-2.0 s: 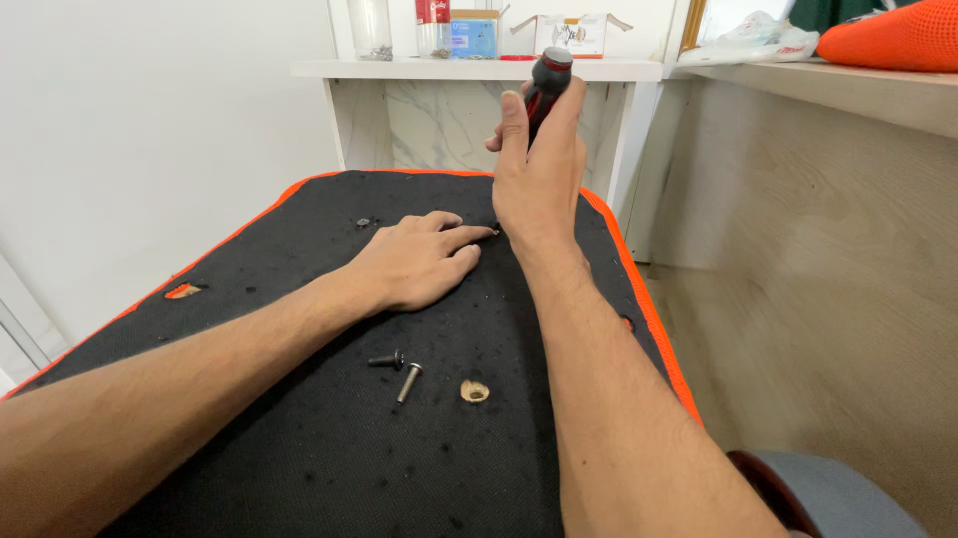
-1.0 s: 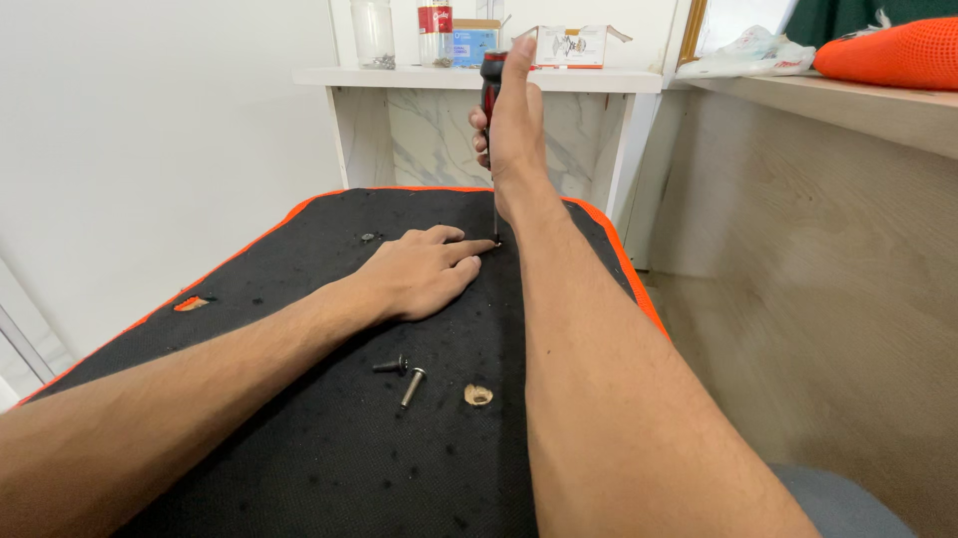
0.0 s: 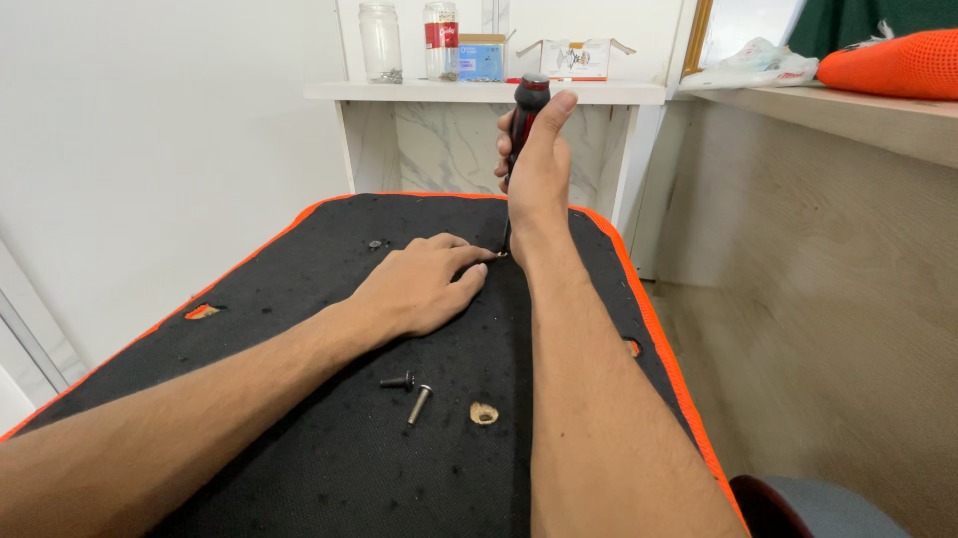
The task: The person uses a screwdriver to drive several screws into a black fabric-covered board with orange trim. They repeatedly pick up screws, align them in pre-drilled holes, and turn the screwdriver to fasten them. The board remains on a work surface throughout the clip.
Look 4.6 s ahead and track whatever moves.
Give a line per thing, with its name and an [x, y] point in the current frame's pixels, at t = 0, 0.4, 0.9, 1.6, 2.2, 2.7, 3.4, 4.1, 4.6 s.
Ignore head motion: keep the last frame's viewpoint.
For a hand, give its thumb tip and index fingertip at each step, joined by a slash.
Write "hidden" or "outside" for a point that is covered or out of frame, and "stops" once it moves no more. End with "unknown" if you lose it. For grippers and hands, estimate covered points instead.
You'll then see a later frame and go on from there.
right hand: [571, 91]/[502, 133] [563, 93]/[503, 129] [536, 82]/[523, 118] [560, 91]/[523, 120] [512, 83]/[498, 124] [557, 87]/[494, 135] [581, 93]/[511, 129] [588, 95]/[526, 124] [550, 89]/[503, 124]

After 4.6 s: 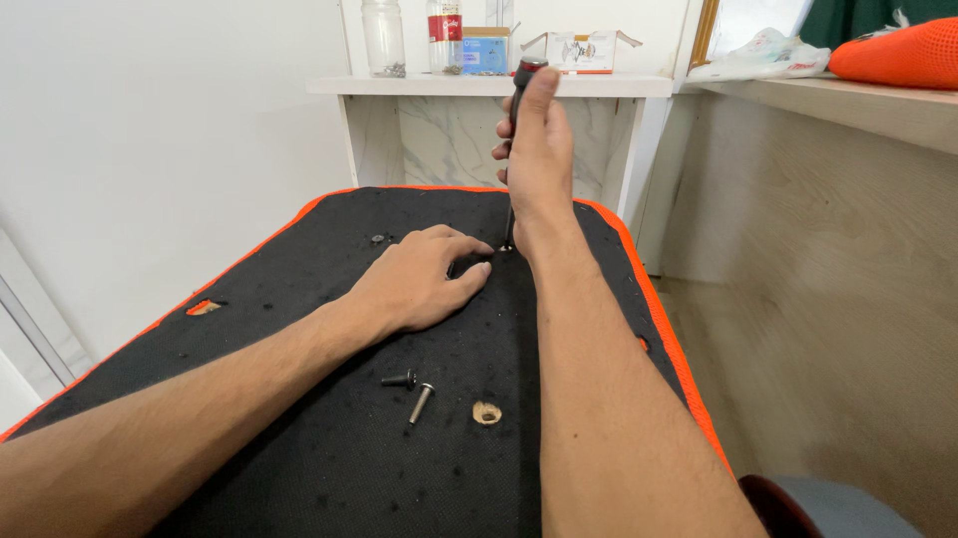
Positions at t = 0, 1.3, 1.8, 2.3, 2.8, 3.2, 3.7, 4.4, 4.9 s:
red and black screwdriver: [513, 143] [505, 151] [518, 143] [516, 148] [516, 143] [519, 147] [535, 150] [551, 234] [484, 292]
left hand: [482, 272]/[484, 254] [481, 271]/[483, 252] [481, 271]/[483, 253] [480, 270]/[482, 252] [481, 270]/[481, 251] [482, 270]/[484, 252] [480, 269]/[482, 253] [479, 263]/[469, 231] [478, 237]/[463, 212]
right hand: [551, 80]/[504, 117] [517, 72]/[503, 112] [573, 76]/[507, 127] [555, 67]/[522, 116] [567, 76]/[501, 128] [581, 74]/[504, 121] [603, 72]/[540, 121] [551, 148]/[535, 178] [503, 256]/[536, 233]

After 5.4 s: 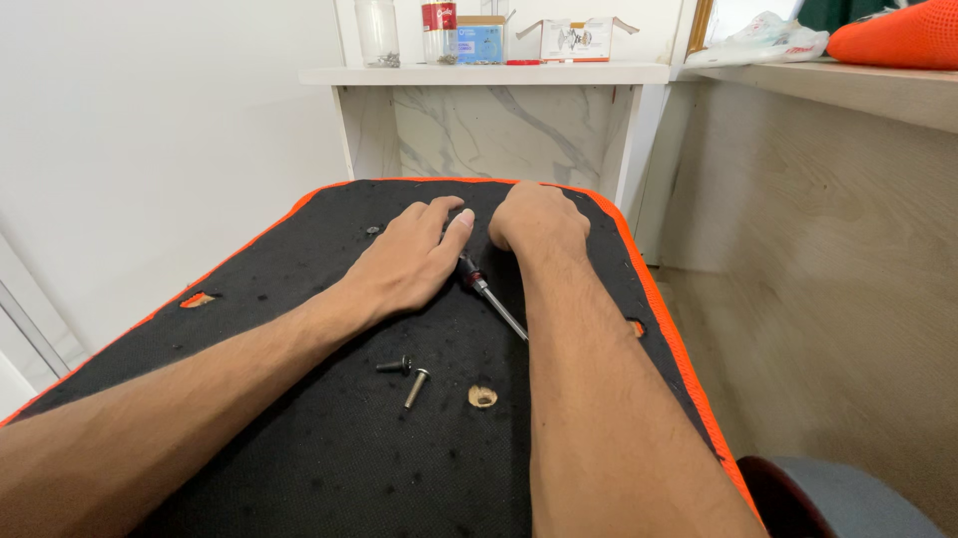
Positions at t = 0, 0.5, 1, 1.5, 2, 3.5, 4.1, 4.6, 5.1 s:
red and black screwdriver: [474, 278] [476, 279] [468, 273] [559, 171] [607, 184] [609, 218] [566, 167] [465, 142] [389, 109]
short dark metal screw: [498, 235] [500, 234] hidden hidden hidden hidden hidden [443, 295] hidden
left hand: [463, 219]/[452, 202] [462, 218]/[456, 206] [437, 208]/[456, 210] [437, 203]/[447, 207] [491, 246]/[491, 234] [478, 228]/[473, 215] [432, 302]/[437, 284] [350, 232]/[343, 220] [352, 254]/[362, 237]
right hand: [514, 240]/[516, 225] [522, 232]/[529, 228] [459, 273]/[514, 258] [565, 161]/[542, 174] [622, 172]/[598, 174] [623, 209]/[601, 208] [554, 156]/[595, 149] [444, 130]/[470, 114] [374, 107]/outside

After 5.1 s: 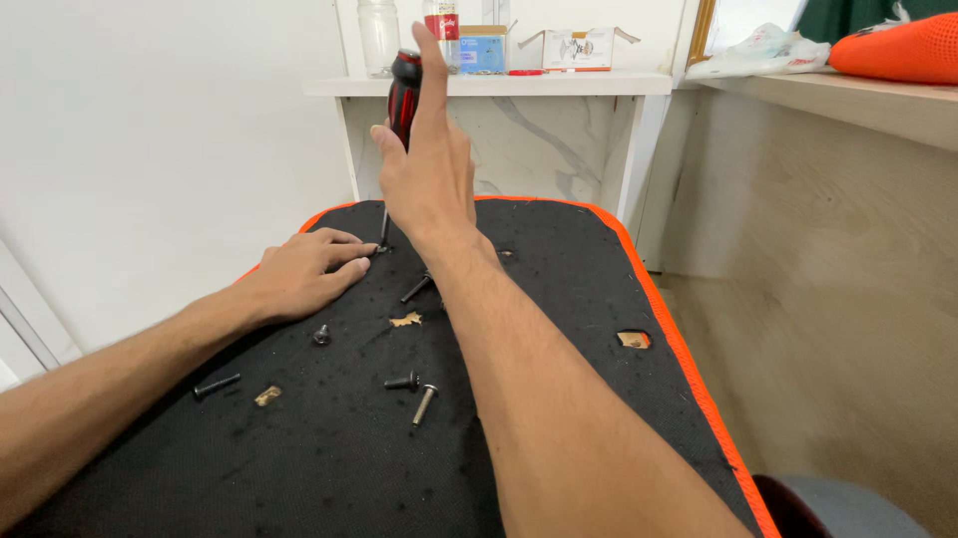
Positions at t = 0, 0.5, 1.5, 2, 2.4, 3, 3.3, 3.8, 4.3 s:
red and black screwdriver: [398, 131] [391, 142] [400, 150] [400, 152] [407, 143] [387, 127] [393, 141] [397, 146] [395, 126]
left hand: [361, 267]/[371, 251] [366, 265]/[376, 251] [371, 265]/[381, 249] [371, 262]/[379, 248] [370, 262]/[379, 246] [380, 261]/[389, 243] [377, 262]/[387, 239] [377, 262]/[381, 245] [376, 263]/[382, 245]
right hand: [384, 130]/[427, 29] [377, 150]/[398, 63] [385, 159]/[406, 76] [383, 158]/[404, 74] [398, 101]/[408, 83] [375, 73]/[374, 104] [426, 85]/[395, 118] [436, 85]/[392, 123] [373, 112]/[394, 46]

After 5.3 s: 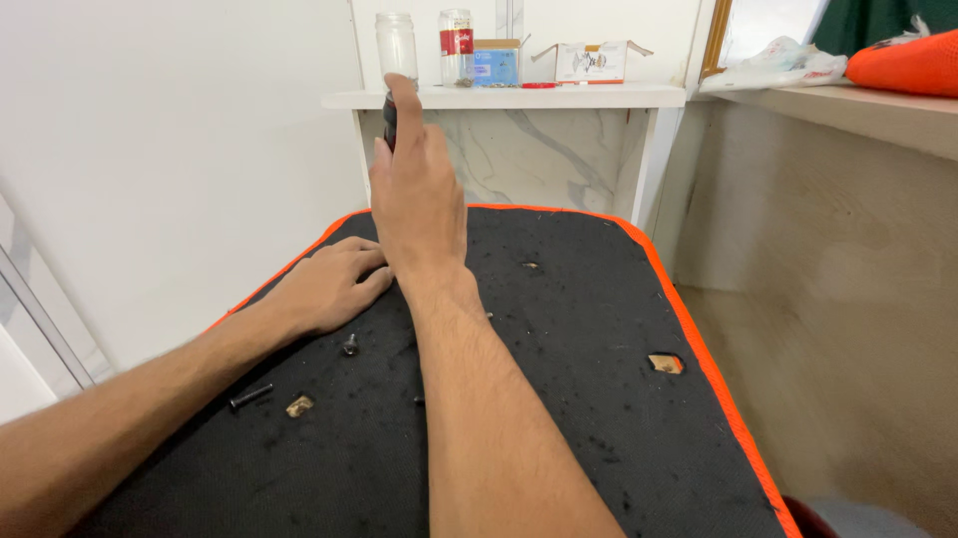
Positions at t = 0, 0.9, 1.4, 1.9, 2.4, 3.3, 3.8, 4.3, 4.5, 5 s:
red and black screwdriver: [391, 143] [397, 145] [397, 157] [393, 150] [402, 139] [404, 163] [412, 150] [412, 145] [402, 148] [401, 146]
right hand: [378, 145]/[397, 72] [387, 159]/[410, 74] [385, 155]/[407, 82] [383, 162]/[396, 83] [394, 149]/[419, 71] [392, 152]/[416, 82] [400, 147]/[414, 73] [402, 153]/[420, 75] [389, 148]/[407, 75] [389, 157]/[399, 82]

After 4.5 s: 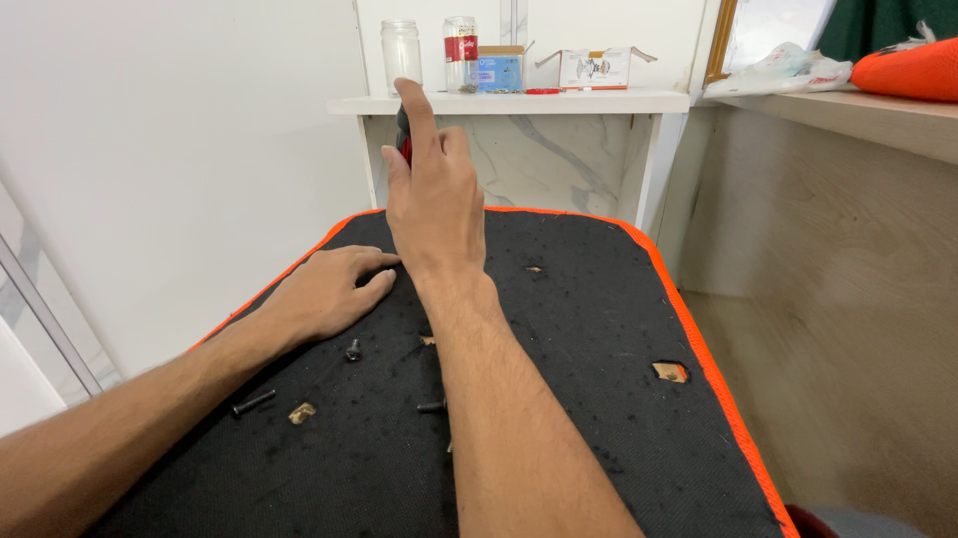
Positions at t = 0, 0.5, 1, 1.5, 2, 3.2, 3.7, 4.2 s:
red and black screwdriver: [406, 152] [404, 151] [412, 156] [440, 138] [403, 148] [393, 154] [394, 152] [406, 141]
left hand: [388, 276]/[394, 259] [385, 276]/[380, 261] [395, 296]/[381, 263] [391, 297]/[373, 265] [391, 297]/[378, 265] [390, 295]/[380, 270] stops
right hand: [393, 153]/[411, 80] [392, 161]/[403, 87] [396, 151]/[415, 81] [410, 162]/[404, 86] [390, 158]/[410, 85] [378, 155]/[392, 82] [385, 160]/[395, 85] [394, 160]/[422, 89]

